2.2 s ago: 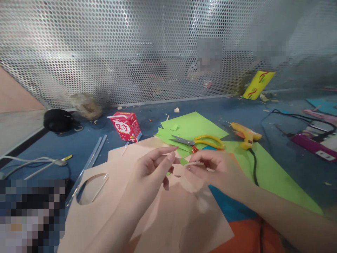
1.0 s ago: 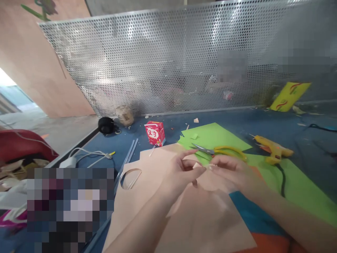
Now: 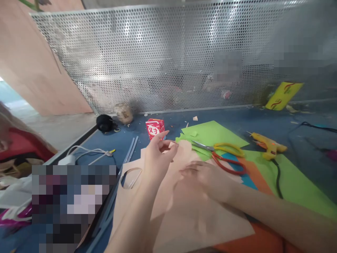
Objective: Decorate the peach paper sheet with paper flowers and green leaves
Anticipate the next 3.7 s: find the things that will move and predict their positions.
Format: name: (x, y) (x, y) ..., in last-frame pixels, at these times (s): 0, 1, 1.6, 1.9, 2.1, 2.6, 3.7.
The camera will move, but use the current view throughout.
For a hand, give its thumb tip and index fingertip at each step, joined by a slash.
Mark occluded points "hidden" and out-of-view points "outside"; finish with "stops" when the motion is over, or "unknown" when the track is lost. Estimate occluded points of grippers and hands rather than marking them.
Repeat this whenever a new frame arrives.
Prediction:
peach paper flower: (182, 151) (188, 149) (203, 169) (204, 170) (204, 172) (205, 176) (204, 165)
small green paper leaf: (196, 167) (206, 159) (201, 159) (202, 160) (203, 160) (202, 163) (200, 152)
left hand: (179, 144)/(171, 132) (185, 145)/(174, 134) (199, 163)/(197, 152) (199, 164)/(197, 153) (199, 164)/(197, 155) (202, 167)/(200, 154) (199, 154)/(192, 144)
right hand: (193, 182)/(178, 175) (200, 160)/(193, 156) (208, 159)/(201, 144) (207, 161)/(199, 147) (206, 165)/(199, 147) (207, 166)/(198, 148) (208, 156)/(209, 147)

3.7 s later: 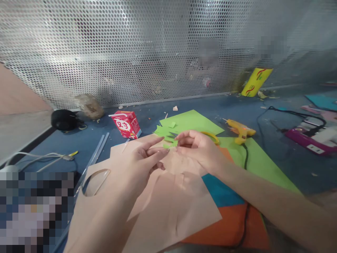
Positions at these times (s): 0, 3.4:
yellow hot glue gun: (241, 130) (242, 116)
peach paper flower: (173, 160) (164, 170)
left hand: (167, 149)/(163, 137) (155, 153)/(161, 152)
right hand: (176, 150)/(178, 140) (235, 123)/(233, 120)

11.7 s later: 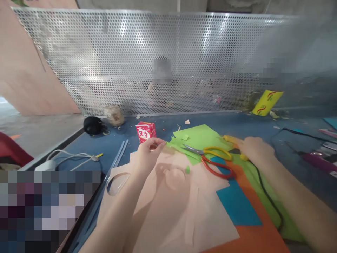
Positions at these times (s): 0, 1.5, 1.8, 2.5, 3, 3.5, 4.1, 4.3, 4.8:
peach paper flower: (175, 178) (172, 185) (176, 168) (178, 163) (180, 162) (180, 164) stops
small green paper leaf: (169, 144) (171, 149) (173, 153) (170, 151) (171, 153) (173, 154) (175, 156) stops
left hand: (165, 143)/(165, 144) (167, 148)/(167, 149) (169, 152)/(169, 153) (167, 148)/(166, 152) (169, 150)/(168, 152) (170, 151)/(170, 153) (173, 154)/(173, 156) stops
right hand: (233, 138)/(240, 144) (179, 180)/(178, 177) (180, 171)/(182, 169) (183, 163)/(188, 163) (184, 160)/(190, 161) (184, 163)/(188, 165) (182, 163)/(194, 165) (182, 163)/(194, 165) (184, 161)/(196, 165)

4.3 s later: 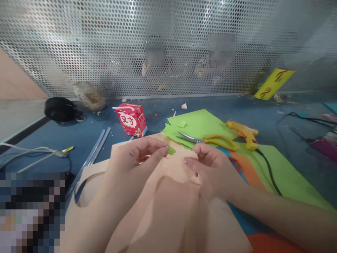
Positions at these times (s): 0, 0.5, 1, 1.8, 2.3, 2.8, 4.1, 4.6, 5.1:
peach paper flower: (181, 162) (180, 164) (176, 169) hidden hidden (197, 161) (197, 162) (200, 162) (189, 168)
left hand: (169, 148)/(169, 152) (167, 146)/(167, 149) (166, 146)/(164, 148) (166, 147)/(163, 148) (167, 148)/(163, 149) (166, 147)/(162, 148) (171, 144)/(168, 136) (171, 145)/(170, 138) (180, 156)/(175, 142)
right hand: (180, 161)/(197, 162) (183, 158)/(200, 162) stops

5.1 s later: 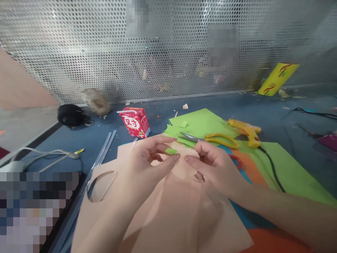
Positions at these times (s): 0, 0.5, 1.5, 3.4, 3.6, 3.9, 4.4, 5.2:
yellow hot glue gun: (247, 131) (247, 131) (247, 131) (244, 128) (241, 124) (247, 124) (233, 107) (218, 142)
peach paper flower: (182, 162) (180, 165) (177, 167) (170, 171) stops
small green paper leaf: (171, 151) (171, 152) (169, 159) hidden (166, 160) stops
small green paper leaf: hidden hidden (188, 161) (173, 156) (170, 150) (169, 149) (164, 138) (158, 134)
left hand: (180, 154)/(175, 142) (178, 155)/(177, 143) (168, 173)/(164, 155) (168, 156)/(173, 153) (165, 150)/(170, 148) (166, 149)/(171, 148) (161, 140)/(159, 140) (153, 136)/(152, 133)
right hand: (185, 156)/(200, 162) (182, 157)/(197, 164) (188, 165)/(182, 158) (235, 131)/(241, 133) (236, 131)/(238, 133) (239, 127)/(242, 130) (227, 120)/(220, 116) (213, 160)/(209, 159)

